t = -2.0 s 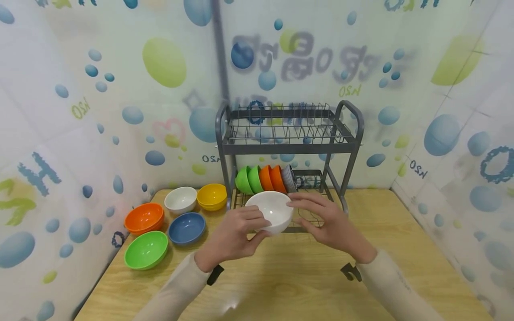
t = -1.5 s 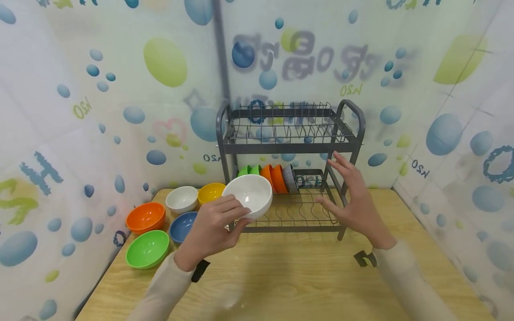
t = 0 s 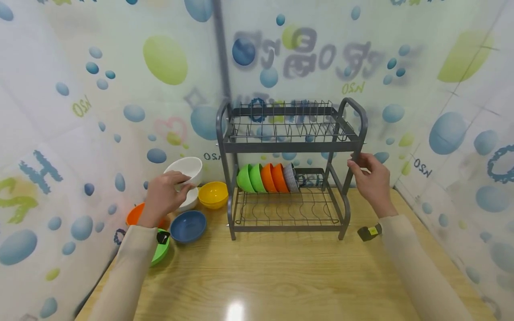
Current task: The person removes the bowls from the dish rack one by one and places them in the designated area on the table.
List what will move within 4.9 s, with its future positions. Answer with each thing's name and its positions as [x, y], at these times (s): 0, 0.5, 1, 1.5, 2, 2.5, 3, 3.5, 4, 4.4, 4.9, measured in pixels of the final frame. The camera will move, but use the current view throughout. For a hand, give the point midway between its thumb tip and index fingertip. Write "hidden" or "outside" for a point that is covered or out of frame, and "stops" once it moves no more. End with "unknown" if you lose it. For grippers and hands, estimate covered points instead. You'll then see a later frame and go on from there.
white bowl: [184, 173] [183, 178] [186, 185] [186, 191] [187, 192] [187, 192] [180, 193] stops
left hand: [188, 183] [185, 186] [185, 194] [184, 201] [186, 203] [188, 201] [194, 190] [204, 179] [212, 165] [218, 158] [222, 161]
right hand: [346, 157] [346, 158] [345, 159] [345, 159] [346, 159] [346, 159] [346, 159] [346, 159] [347, 162] [317, 175] [298, 173]

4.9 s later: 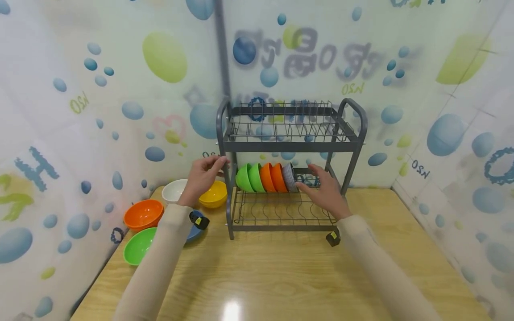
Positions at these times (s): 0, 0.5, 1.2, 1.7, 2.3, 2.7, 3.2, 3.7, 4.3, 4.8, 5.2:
blue patterned flower-shaped bowl: [289, 177] [289, 177] [290, 177] [291, 177] [294, 175] [296, 172] [298, 169] [297, 170] [292, 176] [293, 179] [289, 189]
left hand: [222, 160] [223, 162] [223, 162] [223, 162] [223, 163] [223, 162] [223, 162] [222, 162] [223, 161] [222, 166] [244, 186]
right hand: [298, 173] [292, 177] [286, 183] [289, 181] [294, 178] [297, 174] [301, 174] [301, 176] [299, 182] [307, 186] [306, 195]

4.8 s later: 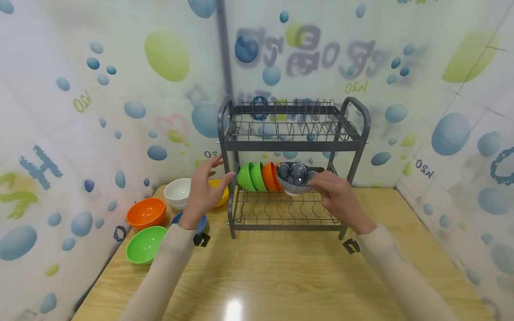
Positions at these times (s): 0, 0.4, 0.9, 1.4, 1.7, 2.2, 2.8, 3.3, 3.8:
blue patterned flower-shaped bowl: [295, 178] [291, 188] [284, 201] [279, 210] [274, 211] [248, 205] [212, 212] [195, 230] [191, 252]
left hand: [223, 165] [245, 186] [274, 216] [273, 232] [267, 231] [245, 223] [213, 232] [199, 251] [195, 271]
right hand: [309, 186] [308, 194] [300, 209] [295, 219] [293, 214] [327, 178] [352, 154] [344, 155] [344, 158]

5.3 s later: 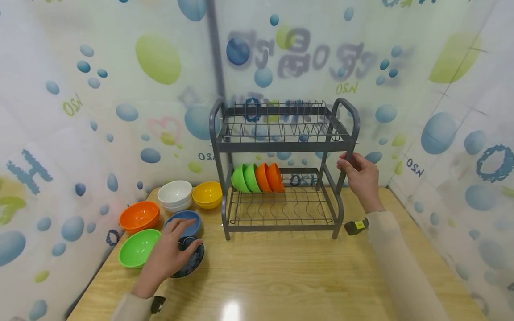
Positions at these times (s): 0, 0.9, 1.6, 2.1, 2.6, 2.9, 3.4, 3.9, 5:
orange bowl: [275, 178] [275, 178] [275, 178] [275, 178] [275, 178] [275, 178] [272, 177] [275, 177] [284, 170]
left hand: [195, 232] [208, 174] [213, 157] [216, 160] stops
right hand: [336, 159] [335, 156] [328, 165] [301, 169] [282, 173] [276, 174] [270, 179] [274, 179] [286, 174]

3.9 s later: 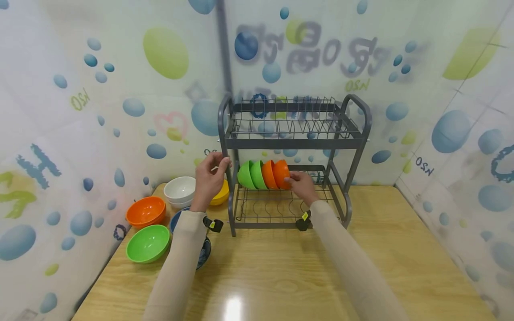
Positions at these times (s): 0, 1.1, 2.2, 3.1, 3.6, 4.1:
orange bowl: [282, 175] [291, 168] [297, 174] [286, 195] [280, 205] [279, 206]
left hand: [224, 158] [224, 159] [222, 157] [260, 203] [272, 228] [270, 227]
right hand: [281, 176] [293, 171] [303, 182] [299, 205] [296, 214] [290, 217]

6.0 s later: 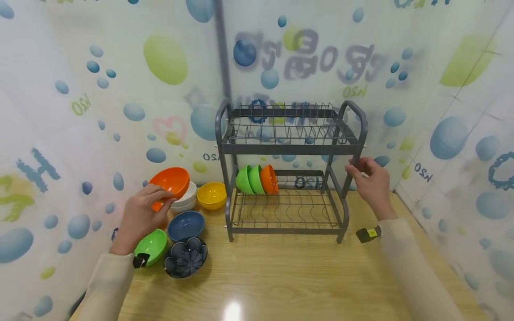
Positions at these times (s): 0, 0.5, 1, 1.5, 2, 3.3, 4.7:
orange bowl: [169, 185] [146, 193] [143, 205] [146, 211] [146, 211] [138, 213] [138, 213]
left hand: [168, 200] [149, 202] [146, 214] [149, 221] [149, 224] [184, 189] [220, 160]
right hand: [344, 163] [344, 164] [344, 164] [344, 165] [344, 165] [343, 163] [296, 179]

